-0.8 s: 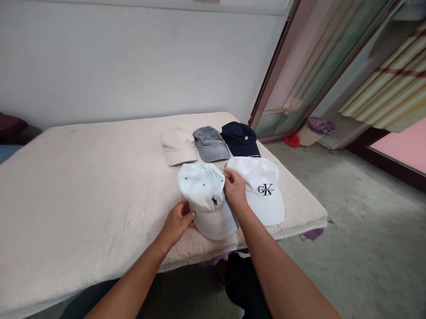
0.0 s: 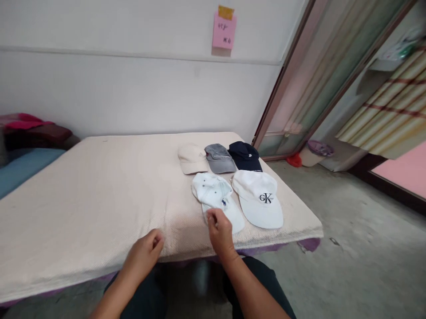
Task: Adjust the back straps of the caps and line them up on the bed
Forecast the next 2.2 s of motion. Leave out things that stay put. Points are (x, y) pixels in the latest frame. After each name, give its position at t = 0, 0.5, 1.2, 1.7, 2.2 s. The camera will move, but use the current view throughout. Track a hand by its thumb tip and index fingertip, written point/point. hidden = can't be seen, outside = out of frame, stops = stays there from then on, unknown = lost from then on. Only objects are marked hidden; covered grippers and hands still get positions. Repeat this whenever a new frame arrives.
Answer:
left hand: (164, 239)/(160, 247) (137, 253)/(134, 263) (140, 247)/(137, 257) (159, 241)/(156, 252) (159, 239)/(158, 231)
right hand: (211, 214)/(206, 213) (193, 216)/(189, 216) (194, 218)/(193, 218) (197, 221)/(193, 221) (194, 229)/(194, 217)

